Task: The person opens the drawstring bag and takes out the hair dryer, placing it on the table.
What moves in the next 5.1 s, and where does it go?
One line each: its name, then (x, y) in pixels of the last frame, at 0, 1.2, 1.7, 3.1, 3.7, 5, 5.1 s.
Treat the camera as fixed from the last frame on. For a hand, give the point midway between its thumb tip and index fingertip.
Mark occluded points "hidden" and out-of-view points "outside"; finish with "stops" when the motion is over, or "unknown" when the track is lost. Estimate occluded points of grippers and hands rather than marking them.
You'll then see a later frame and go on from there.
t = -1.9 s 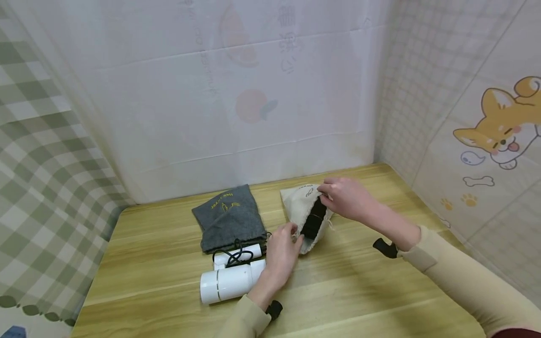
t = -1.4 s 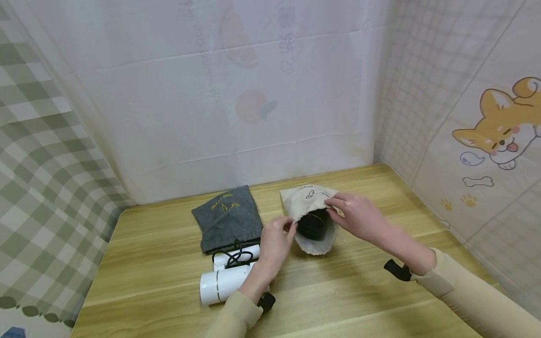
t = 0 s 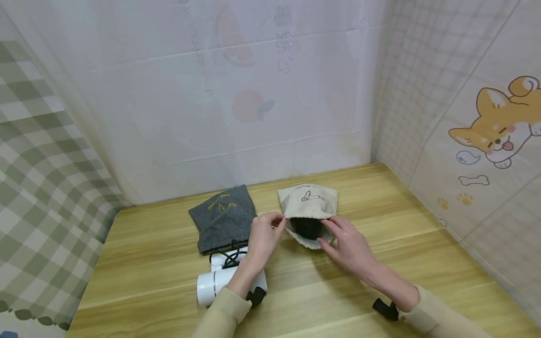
beige drawstring bag: (308, 207) (302, 203) (300, 201) (298, 201) (301, 204) (293, 206) (293, 206)
right hand: (326, 232) (316, 220) (315, 219) (320, 216) (329, 224) stops

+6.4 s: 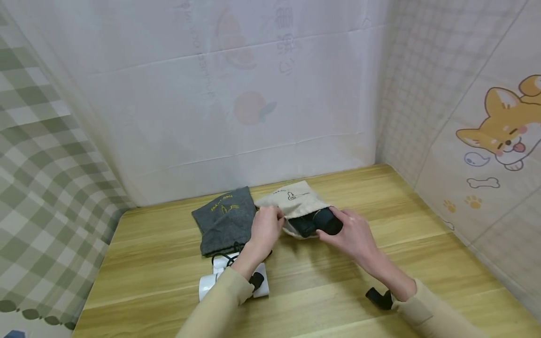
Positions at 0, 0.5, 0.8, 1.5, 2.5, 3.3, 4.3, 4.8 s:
dark blue hair dryer: (313, 222) (316, 226) (315, 229) (307, 229) (319, 229) (325, 228) (330, 245) (329, 255)
left hand: (290, 223) (287, 220) (289, 214) (290, 212) (289, 213) (285, 214) (285, 234) (285, 219)
right hand: (330, 220) (336, 230) (335, 235) (327, 236) (344, 236) (352, 234) (357, 242) (357, 251)

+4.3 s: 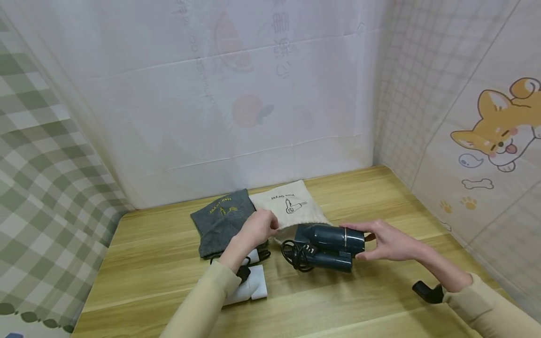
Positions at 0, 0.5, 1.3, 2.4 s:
dark blue hair dryer: (327, 246) (326, 256) (315, 262) (313, 263)
left hand: (283, 236) (283, 220) (284, 233) (289, 241)
right hand: (353, 243) (353, 251) (339, 254) (337, 253)

